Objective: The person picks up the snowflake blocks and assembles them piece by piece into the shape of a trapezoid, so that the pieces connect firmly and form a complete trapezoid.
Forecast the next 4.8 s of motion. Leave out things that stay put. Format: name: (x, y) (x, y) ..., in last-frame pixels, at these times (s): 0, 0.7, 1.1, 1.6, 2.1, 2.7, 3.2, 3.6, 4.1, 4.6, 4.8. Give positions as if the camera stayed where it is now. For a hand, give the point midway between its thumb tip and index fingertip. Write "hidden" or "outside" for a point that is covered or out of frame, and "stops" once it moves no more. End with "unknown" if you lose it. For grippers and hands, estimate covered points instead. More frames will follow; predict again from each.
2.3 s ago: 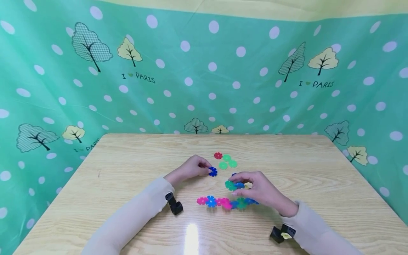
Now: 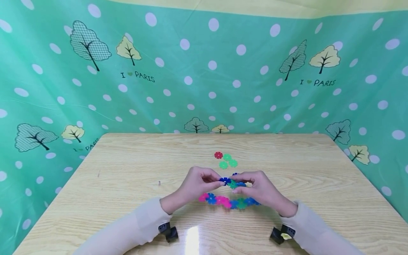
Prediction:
dark blue snowflake block: (235, 175) (235, 175) (235, 175) (235, 175) (235, 175) (235, 175) (235, 175) (234, 175) (228, 176) (217, 174) (216, 174)
left hand: (220, 184) (220, 184) (220, 184) (221, 184) (223, 184) (220, 173) (233, 176) (235, 177) (227, 179) (217, 176) (216, 172)

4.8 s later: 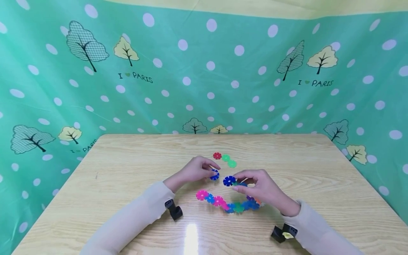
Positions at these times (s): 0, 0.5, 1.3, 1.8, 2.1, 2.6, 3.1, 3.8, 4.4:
left hand: (214, 173) (214, 173) (215, 175) (216, 178) (217, 177) (218, 177) (220, 176) (218, 179) (219, 185)

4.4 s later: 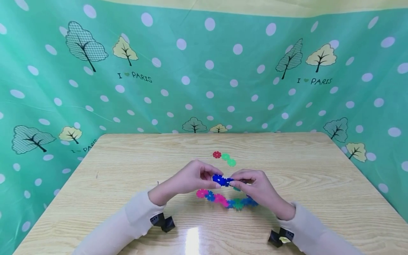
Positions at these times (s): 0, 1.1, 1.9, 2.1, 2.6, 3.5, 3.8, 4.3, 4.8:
multicolored snowflake block assembly: (238, 200) (240, 198) (239, 200) (239, 204) (244, 209) (247, 208) stops
dark blue snowflake block: (226, 182) (227, 182) (227, 184) (228, 188) (229, 192) (231, 187) stops
dark blue snowflake block: (218, 179) (221, 181) (220, 179) (220, 182) (222, 190) (224, 184) (225, 183) (226, 180) (226, 179)
left hand: (218, 183) (222, 185) (217, 183) (217, 189) (217, 196) (208, 175) (202, 166) (205, 170) (204, 173)

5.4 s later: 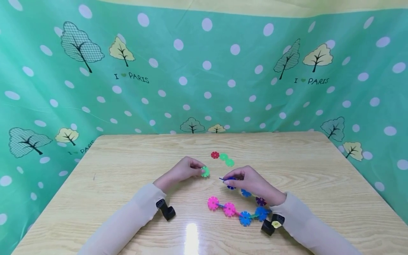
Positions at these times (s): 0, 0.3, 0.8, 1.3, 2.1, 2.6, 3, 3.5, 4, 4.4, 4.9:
multicolored snowflake block assembly: (245, 206) (245, 206) (245, 206) (245, 207) (245, 208) (244, 206) (235, 204) (224, 212) (227, 218) (228, 219) (229, 222)
dark blue snowflake block: (231, 184) (232, 184) (232, 184) (231, 185) (233, 187) (232, 184) (223, 181) (219, 185) (227, 191) (230, 192) (233, 195)
dark blue snowflake block: (226, 178) (226, 179) (226, 179) (226, 179) (226, 180) (226, 178) (217, 176) (215, 178) (224, 184) (226, 184) (230, 186)
light green snowflake block: (205, 171) (211, 174) (216, 177) (217, 177) (219, 178) (219, 176) (211, 173) (210, 173) (220, 178) (222, 178) (227, 179)
left hand: (202, 172) (207, 174) (213, 176) (214, 176) (215, 177) (215, 175) (209, 170) (209, 170) (219, 174) (216, 162) (213, 156)

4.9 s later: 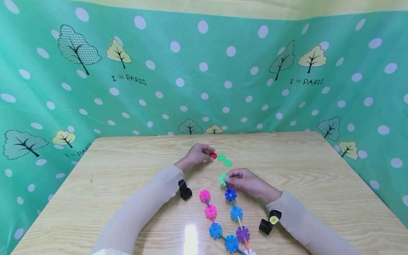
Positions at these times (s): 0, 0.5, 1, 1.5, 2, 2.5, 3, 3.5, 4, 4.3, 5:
multicolored snowflake block assembly: (227, 222) (227, 222) (227, 222) (212, 217) (196, 210) (193, 212) (192, 212) (192, 213) stops
dark blue snowflake block: (231, 195) (231, 196) (232, 196) (224, 192) (214, 196) (212, 196) (212, 196) (212, 197) (212, 199) stops
dark blue snowflake block: (228, 186) (228, 187) (230, 187) (225, 184) (219, 189) (217, 189) (217, 188) (218, 189) (218, 192) stops
red snowflake block: (213, 156) (212, 158) (205, 161) (198, 167) (206, 179) (210, 183) (211, 183) (212, 184) stops
left hand: (210, 157) (210, 159) (204, 164) (197, 170) (205, 181) (209, 185) (212, 185) (210, 188) stops

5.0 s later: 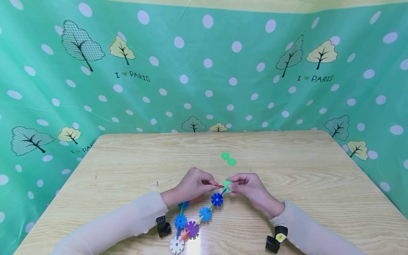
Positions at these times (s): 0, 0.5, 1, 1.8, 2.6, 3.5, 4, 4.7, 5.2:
dark blue snowflake block: (223, 193) (223, 192) (223, 194) (228, 198) stops
light green snowflake block: (228, 186) (228, 186) (228, 189) (234, 196) stops
red snowflake block: (217, 186) (218, 186) (219, 187) (226, 192) stops
light green snowflake block: (225, 156) (225, 156) (225, 156) (225, 156) (225, 156) (226, 158) (226, 158) (222, 159) (213, 160)
left hand: (215, 190) (217, 190) (217, 192) (217, 187) (215, 161) (222, 159) (222, 158) (220, 161) (212, 163)
right hand: (224, 186) (225, 186) (226, 190) (222, 192) stops

